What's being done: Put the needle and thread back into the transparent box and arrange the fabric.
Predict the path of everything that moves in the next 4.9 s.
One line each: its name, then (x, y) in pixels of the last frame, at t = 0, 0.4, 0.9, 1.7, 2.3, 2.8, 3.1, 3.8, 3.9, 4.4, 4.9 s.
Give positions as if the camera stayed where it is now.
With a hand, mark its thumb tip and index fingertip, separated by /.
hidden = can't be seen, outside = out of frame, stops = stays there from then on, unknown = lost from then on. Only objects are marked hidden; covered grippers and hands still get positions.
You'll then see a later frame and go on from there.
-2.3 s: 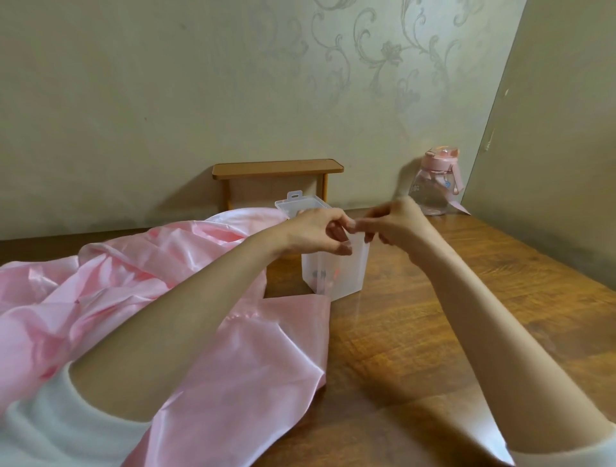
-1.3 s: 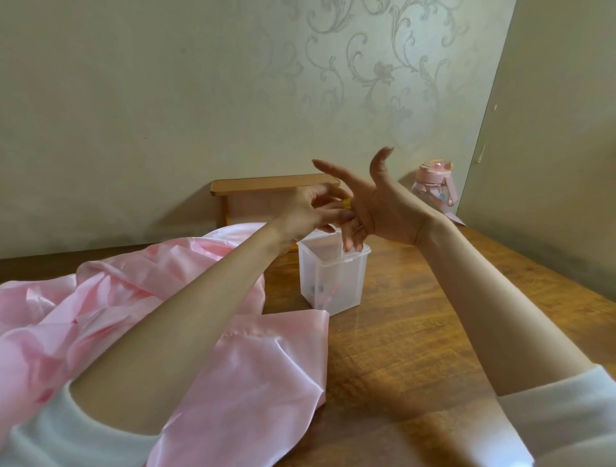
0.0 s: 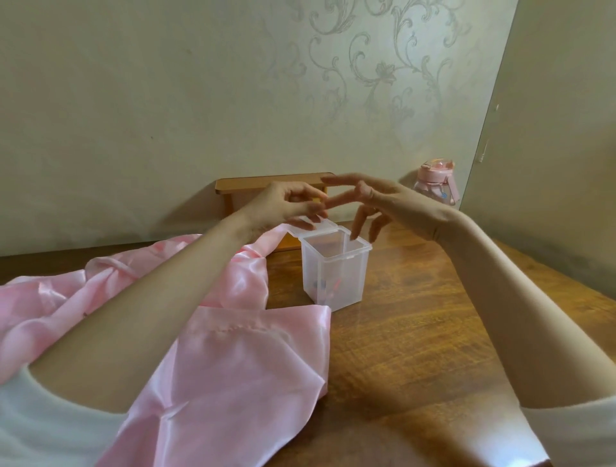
transparent plastic box with hinged lid: (334, 268) (334, 267) (334, 266) (325, 254) (286, 276) stops
pink satin fabric: (193, 342) (193, 342) (193, 342) (193, 342) (124, 393) (102, 434) (103, 431) (39, 360) (43, 353) (74, 369) (112, 277)
left hand: (323, 208)/(327, 201) (297, 216)/(272, 203) (298, 234)/(320, 239) (328, 247)/(334, 215) (174, 329)/(154, 324) (179, 254)/(165, 283) (167, 278)/(158, 301) (79, 158)/(93, 164) (24, 163)/(38, 182) (222, 201)/(217, 166) outside
right hand: (345, 191)/(324, 195) (346, 228)/(343, 208) (334, 269)/(363, 213) (323, 256)/(334, 217) (253, 339)/(256, 319) (280, 287)/(277, 290) (313, 310)/(317, 311) (241, 251)/(228, 241) (245, 245)/(241, 243) (193, 155)/(206, 159) (331, 135)/(322, 142)

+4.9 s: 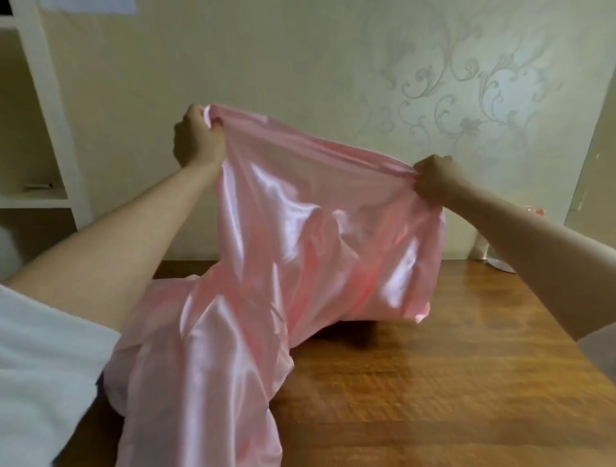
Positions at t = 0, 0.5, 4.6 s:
pink satin fabric: (265, 279) (285, 305) (332, 290)
left hand: (212, 119)/(202, 115) (363, 194)/(339, 146) (282, 294)/(284, 304)
right hand: (424, 183)/(415, 189) (356, 160)/(346, 156) (391, 311)/(392, 311)

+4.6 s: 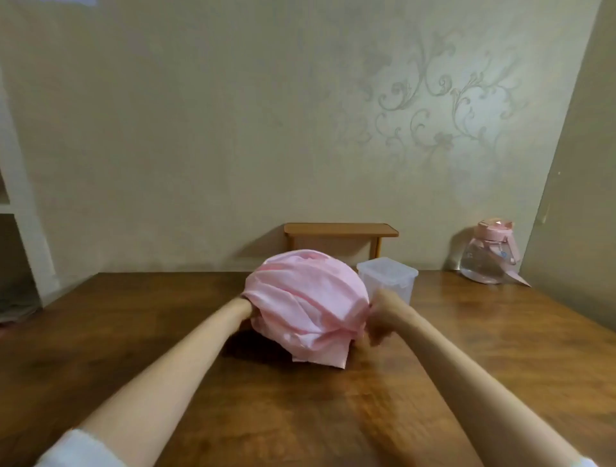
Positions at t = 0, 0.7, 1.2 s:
transparent plastic box with hinged lid: (388, 282) (390, 213) (342, 207)
pink satin fabric: (306, 306) (326, 306) (334, 299)
left hand: (253, 310)/(254, 321) (349, 337)/(344, 291) (363, 316)/(353, 288)
right hand: (367, 327)/(368, 327) (380, 215)/(413, 197) (326, 211)/(357, 178)

